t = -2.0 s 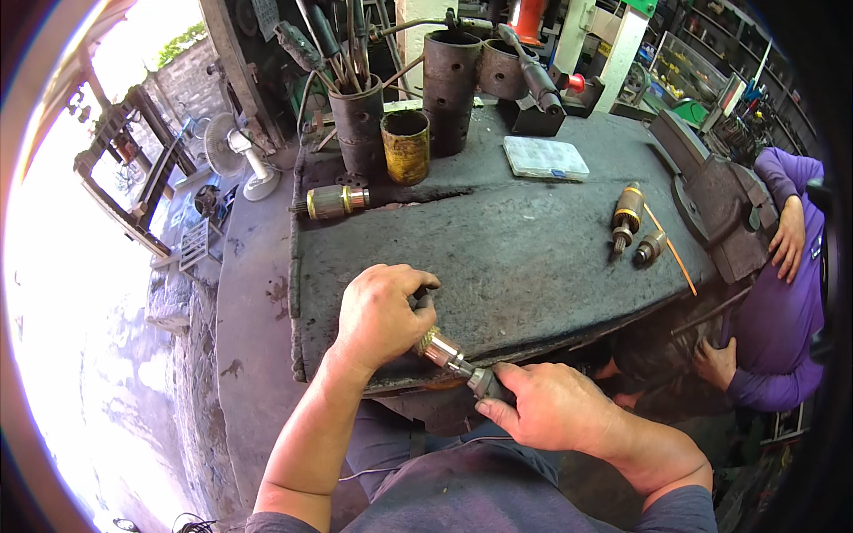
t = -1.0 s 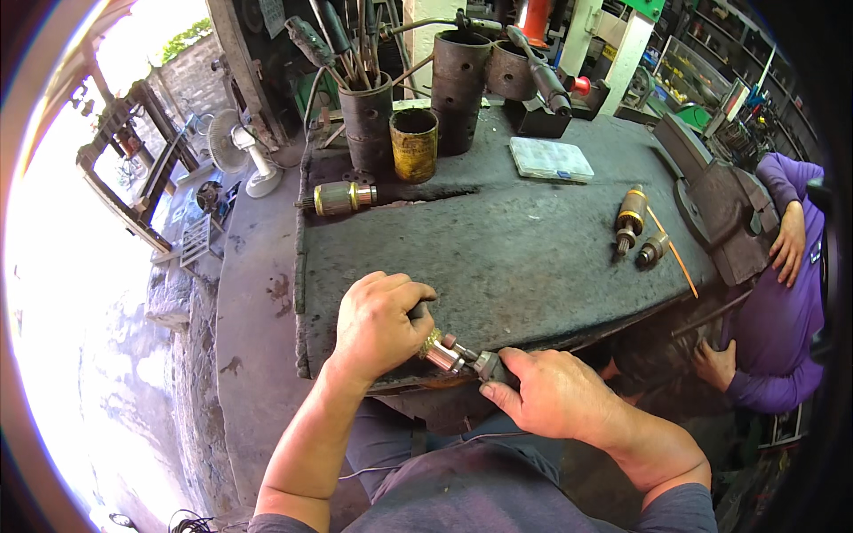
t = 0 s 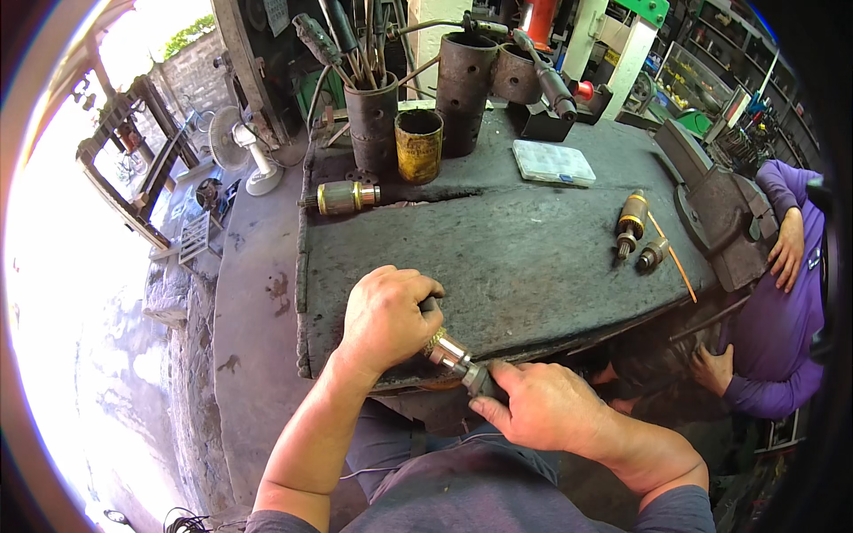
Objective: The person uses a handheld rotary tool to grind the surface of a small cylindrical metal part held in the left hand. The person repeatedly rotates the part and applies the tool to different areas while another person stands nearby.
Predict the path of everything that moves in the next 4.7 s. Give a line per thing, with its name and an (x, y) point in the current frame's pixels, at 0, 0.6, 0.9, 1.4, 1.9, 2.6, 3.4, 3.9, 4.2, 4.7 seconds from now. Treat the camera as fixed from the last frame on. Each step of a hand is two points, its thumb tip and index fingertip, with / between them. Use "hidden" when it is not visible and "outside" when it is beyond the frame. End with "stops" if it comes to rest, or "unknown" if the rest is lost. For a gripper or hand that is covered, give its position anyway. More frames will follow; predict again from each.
black and red corded rotary tool: (497, 390) (500, 383) (508, 377) (499, 391) (498, 390) (516, 385) (518, 391) (516, 387) (513, 386) (508, 380)
left hand: (427, 303)/(434, 295) (432, 302)/(434, 293) (426, 302)/(434, 294) (415, 315)/(427, 305) stops
right hand: (478, 401)/(505, 383) (478, 399)/(505, 379) (483, 393)/(511, 378) (479, 401)/(506, 384) (478, 404)/(505, 386) (492, 400)/(517, 385) (496, 406)/(518, 389) (492, 407)/(517, 391) (490, 401)/(514, 385) (484, 399)/(511, 384)

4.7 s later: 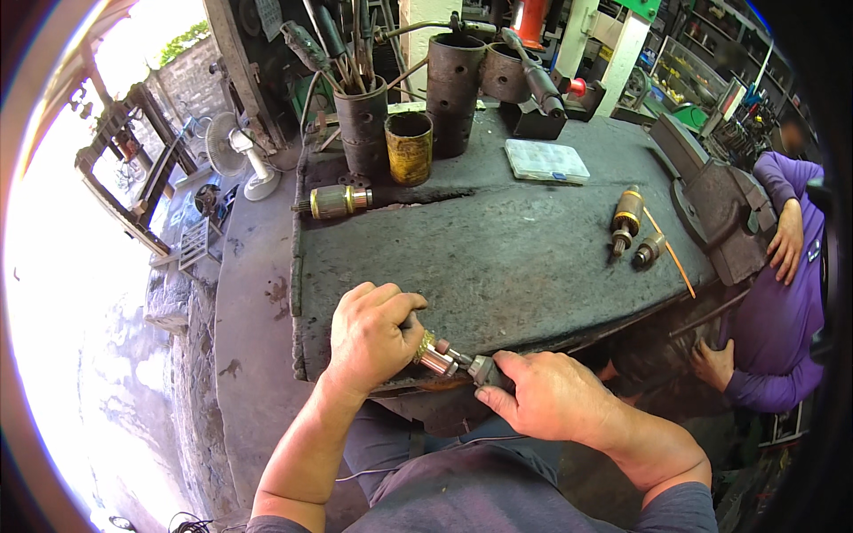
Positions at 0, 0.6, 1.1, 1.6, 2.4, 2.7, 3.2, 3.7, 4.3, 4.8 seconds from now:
metal motor armature with copper commutator: (424, 346) (426, 347) (429, 345) (432, 344) (428, 344) (426, 342) (421, 319) (416, 280) (431, 289) (434, 292)
black and red corded rotary tool: (503, 380) (494, 386) (498, 382) (495, 385) (509, 381) (522, 357) (567, 316) (561, 317) stops
left hand: (406, 316)/(418, 307) (409, 314)/(421, 305) (413, 310)/(424, 301) (418, 307)/(426, 299) (418, 308)/(424, 298) (419, 302)/(423, 294) (428, 270)/(416, 263) (424, 302)/(413, 273) (383, 273)/(452, 267) (381, 280)/(465, 278)
right hand: (479, 399)/(506, 384) (473, 402)/(500, 383) (473, 401)/(501, 383) (473, 401)/(500, 382) (483, 400)/(509, 383) (500, 369)/(519, 358) (570, 265)/(540, 279) stops

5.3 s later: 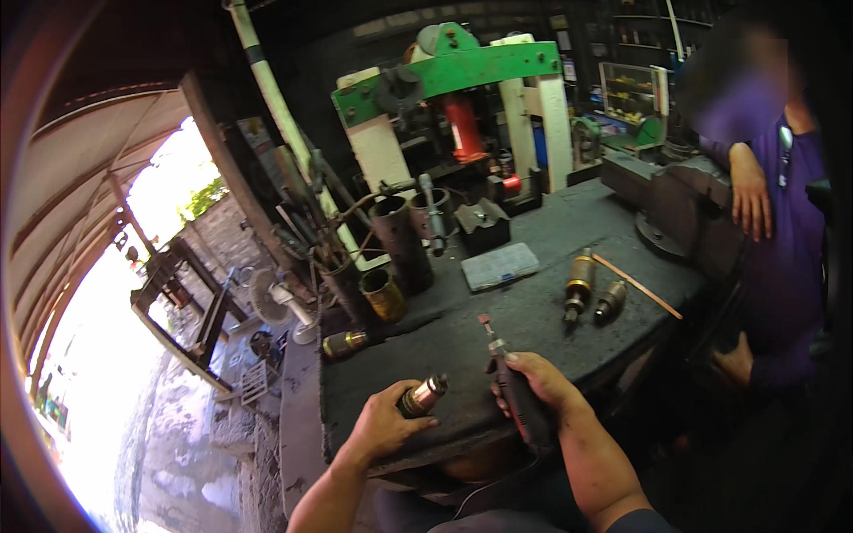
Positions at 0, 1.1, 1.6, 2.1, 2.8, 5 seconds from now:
metal motor armature with copper commutator: (420, 398) (422, 417) (427, 414) (431, 404) (418, 417) (434, 412)
left hand: (435, 424)/(422, 391) (428, 421)/(412, 386) (426, 388)/(415, 391) (433, 382)/(426, 374) (424, 382)/(418, 377) (432, 379)/(427, 375)
right hand: (506, 355)/(490, 372) (514, 352)/(493, 369) (514, 352)/(494, 371) (516, 352)/(495, 372) (505, 356)/(487, 372) (526, 357)/(504, 373)

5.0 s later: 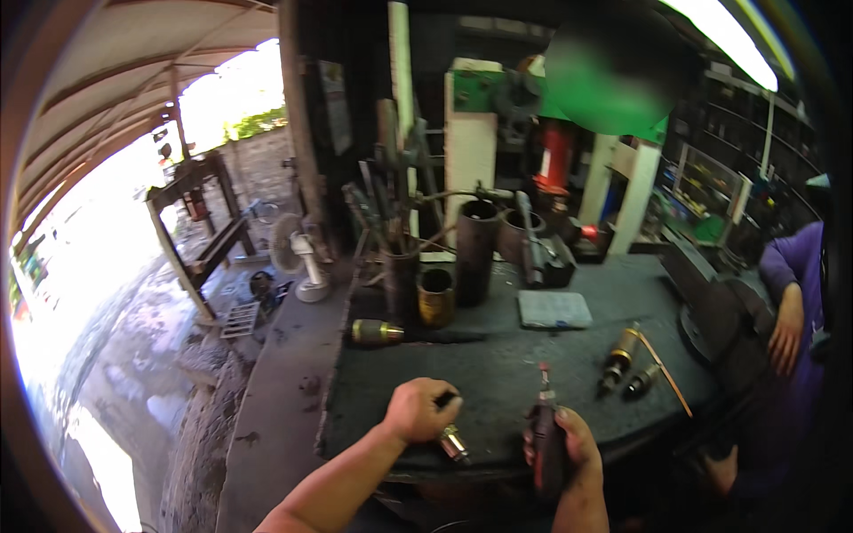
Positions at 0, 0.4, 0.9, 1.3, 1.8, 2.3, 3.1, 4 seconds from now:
black and red corded rotary tool: (548, 442) (549, 442) (548, 444) (548, 443) (545, 444) (553, 426) (556, 430) (540, 447)
left hand: (456, 400)/(451, 394) (455, 396)/(452, 384) (414, 341)/(433, 356) (417, 340)/(432, 350) (407, 336)/(436, 354) (428, 332)/(460, 354) (431, 334)/(463, 357) (414, 333)/(447, 357)
right hand: (563, 411)/(530, 417) (565, 407)/(530, 414) (562, 405)/(529, 413) (561, 404)/(528, 413) (556, 407)/(523, 415) (566, 398)/(536, 406) (567, 398)/(537, 409) (543, 419)/(515, 414)

